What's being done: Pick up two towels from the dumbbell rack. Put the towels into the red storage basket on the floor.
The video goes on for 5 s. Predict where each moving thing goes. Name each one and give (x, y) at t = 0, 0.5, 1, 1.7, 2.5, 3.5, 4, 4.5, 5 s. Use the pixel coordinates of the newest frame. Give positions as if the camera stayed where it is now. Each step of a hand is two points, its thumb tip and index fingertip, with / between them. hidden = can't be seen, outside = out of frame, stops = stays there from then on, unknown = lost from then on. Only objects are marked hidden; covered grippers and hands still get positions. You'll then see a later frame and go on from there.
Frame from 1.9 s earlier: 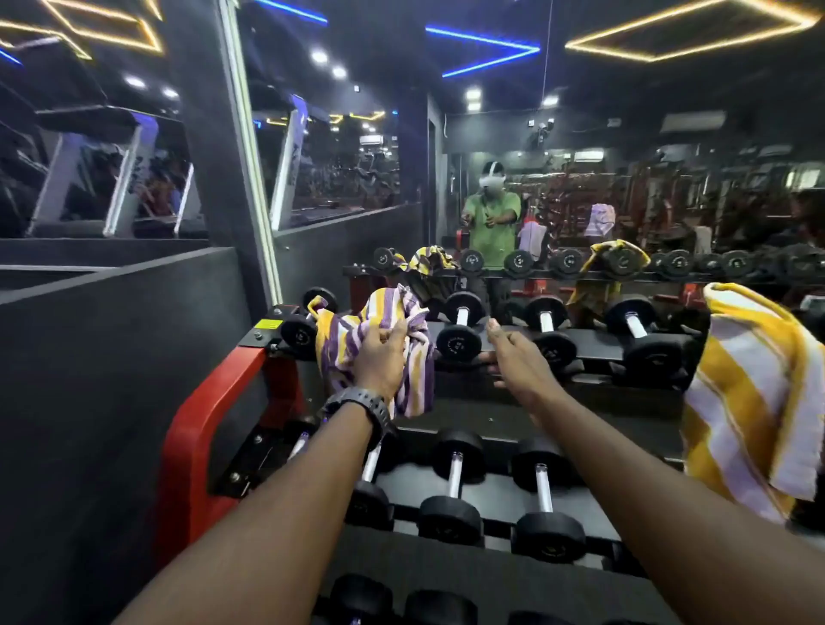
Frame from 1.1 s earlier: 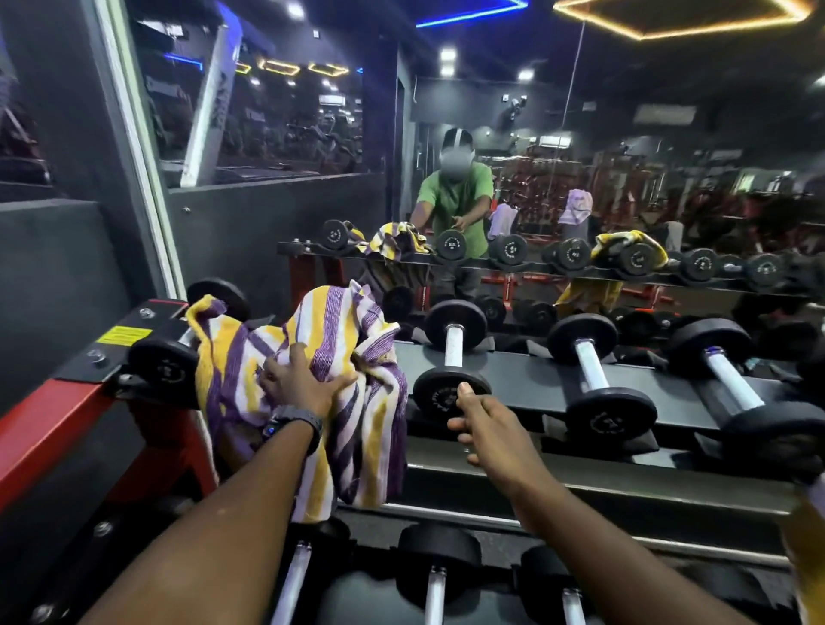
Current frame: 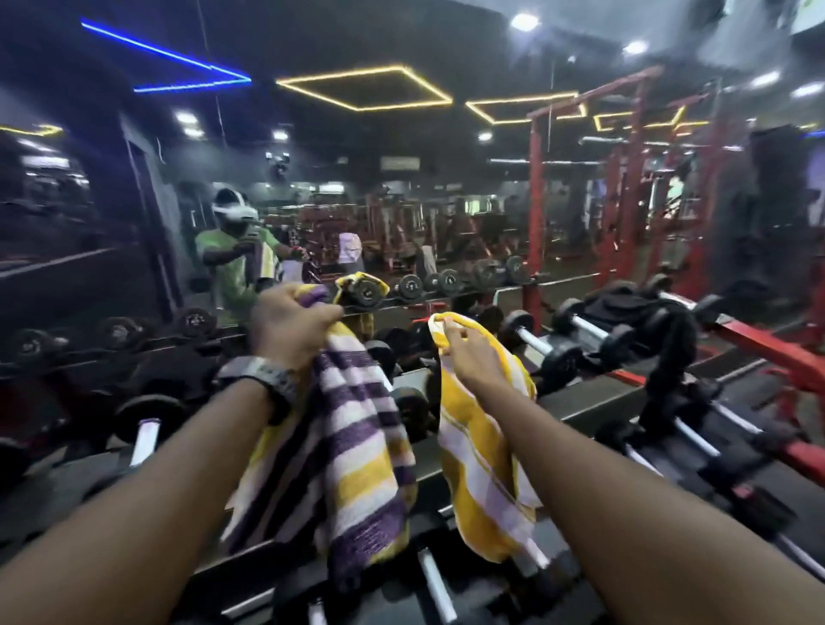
purple, yellow and white striped towel: (338, 438) (480, 410) (451, 418) (600, 403) hidden outside outside outside outside
yellow and white striped towel: (483, 432) (483, 432) (472, 423) (703, 390) hidden outside outside outside outside
left hand: (354, 313)/(343, 314) (462, 333)/(449, 336) (442, 345)/(434, 348) (627, 287)/(606, 295) unknown
right hand: (450, 320)/(448, 338) (501, 329)/(497, 346) (472, 366)/(490, 348) (774, 324)/(776, 286) unknown

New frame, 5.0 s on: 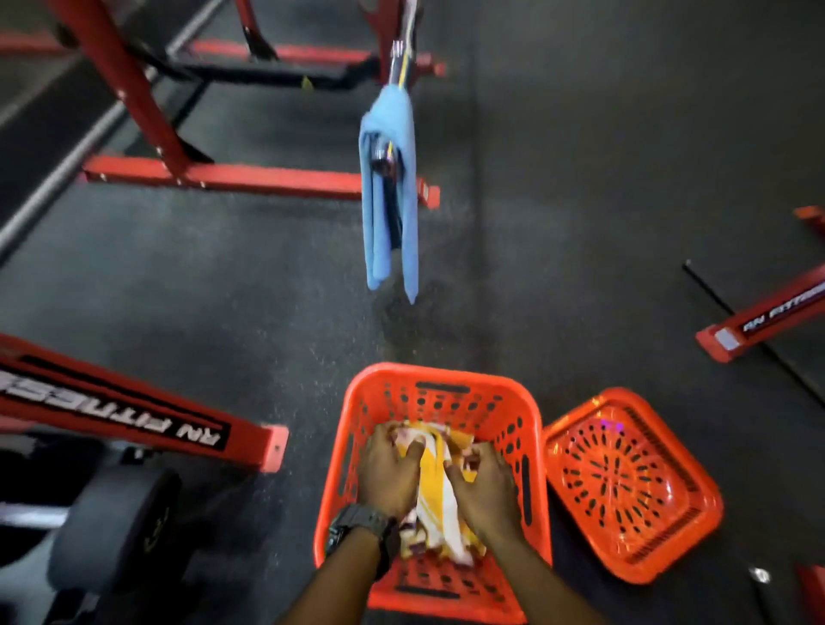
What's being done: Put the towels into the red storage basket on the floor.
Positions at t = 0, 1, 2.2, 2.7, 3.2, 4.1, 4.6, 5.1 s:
light blue towel: (389, 187) (389, 187) outside hidden hidden hidden hidden hidden
left hand: (417, 435)/(400, 422) (356, 106)/(335, 115) outside unknown
right hand: (449, 461)/(461, 455) (401, 99)/(411, 130) outside unknown

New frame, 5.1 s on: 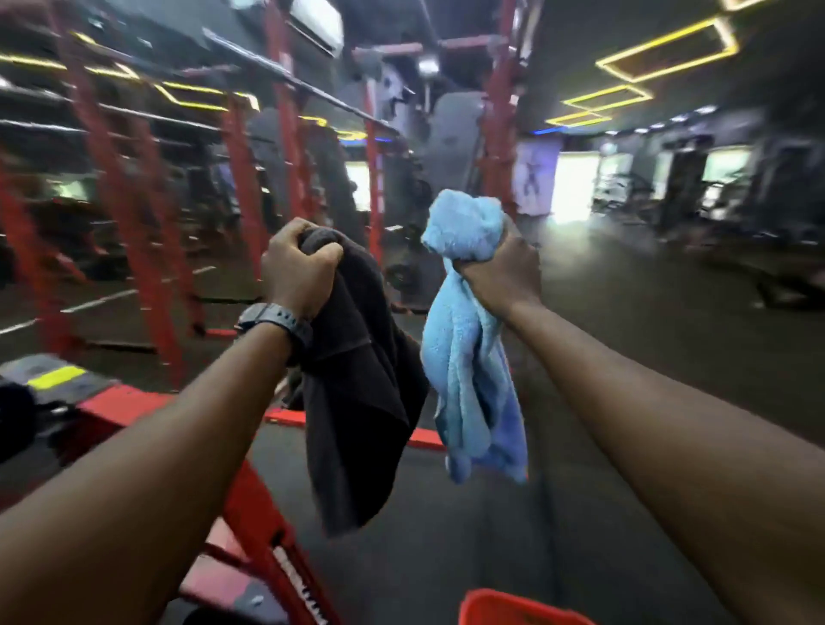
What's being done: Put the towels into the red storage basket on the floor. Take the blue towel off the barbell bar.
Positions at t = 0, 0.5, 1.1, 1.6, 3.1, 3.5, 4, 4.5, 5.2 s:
light blue towel: (469, 335) (601, 469) outside outside stops
black towel: (358, 380) (559, 497) outside outside hidden hidden hidden hidden hidden
left hand: (333, 251)/(328, 253) (523, 409)/(512, 407) outside (721, 595)/(711, 588) unknown
right hand: (458, 260)/(476, 228) (596, 428)/(609, 403) outside outside unknown

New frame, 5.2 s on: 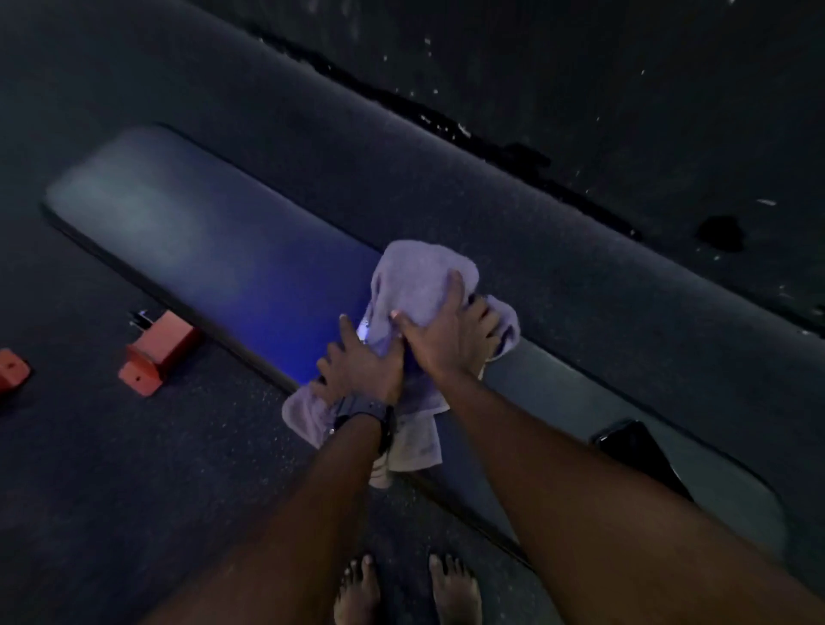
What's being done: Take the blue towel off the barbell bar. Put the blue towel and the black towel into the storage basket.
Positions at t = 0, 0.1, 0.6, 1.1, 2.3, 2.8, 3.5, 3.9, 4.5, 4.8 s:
left hand: (398, 335)/(346, 323) (405, 330)/(381, 339) unknown

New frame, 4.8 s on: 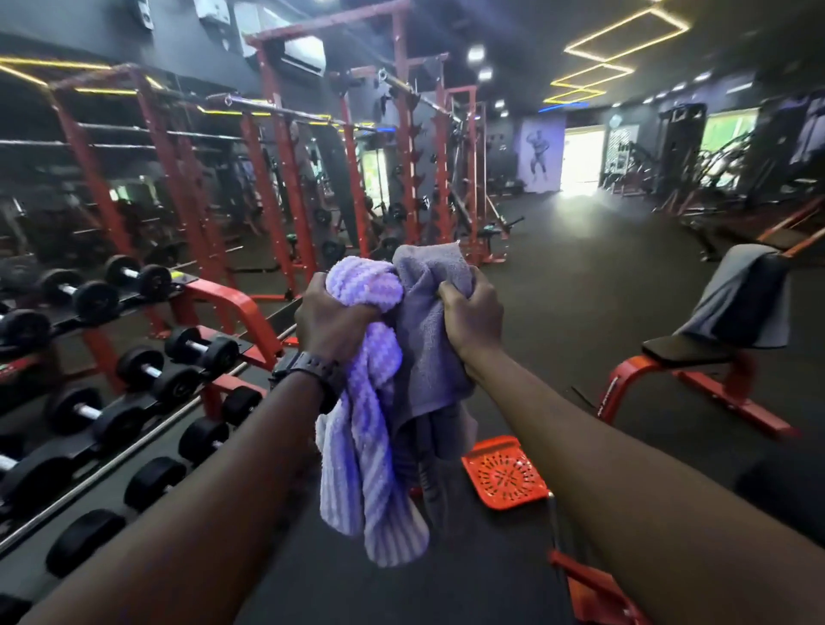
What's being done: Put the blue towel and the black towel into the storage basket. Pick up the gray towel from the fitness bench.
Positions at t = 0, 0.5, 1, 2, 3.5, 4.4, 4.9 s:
gray towel with white patch: (432, 354) (386, 312) (388, 293) (408, 411) hidden hidden hidden
lavender and white thin-striped towel: (367, 406) (352, 352) (364, 321) (392, 419) hidden hidden hidden
left hand: (383, 304)/(353, 281) (355, 277)/(339, 268) (370, 272)/(359, 269) (397, 398)/(391, 397) (533, 210)/(535, 227) (715, 210)/(718, 228) outside
right hand: (443, 283)/(449, 274) (387, 272)/(393, 265) (388, 276)/(393, 266) (404, 410)/(415, 410) (567, 236)/(578, 249) (766, 225)/(768, 239) outside

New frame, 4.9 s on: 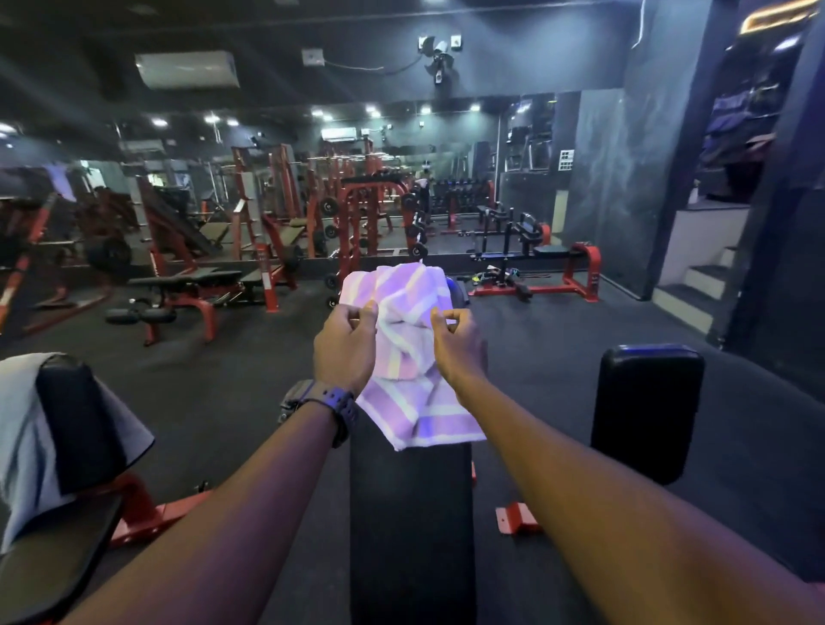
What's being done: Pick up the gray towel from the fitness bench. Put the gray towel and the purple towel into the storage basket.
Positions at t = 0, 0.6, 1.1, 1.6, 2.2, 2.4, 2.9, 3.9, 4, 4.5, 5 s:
lilac and white wide-striped towel: (406, 354) (396, 352) (377, 331) (73, 348) outside outside outside outside outside outside outside
long light gray towel: (28, 432) (28, 432) (28, 432) (28, 432) (28, 432) (28, 432) (28, 432) (28, 432) (43, 451) outside outside
left hand: (369, 299)/(371, 322) (367, 302)/(363, 314) (368, 252)/(365, 266) (12, 254)/outside outside outside outside outside outside outside outside
right hand: (433, 309)/(440, 317) (400, 316)/(422, 298) (371, 253)/(368, 267) (43, 252)/(56, 285) outside outside outside outside outside outside outside

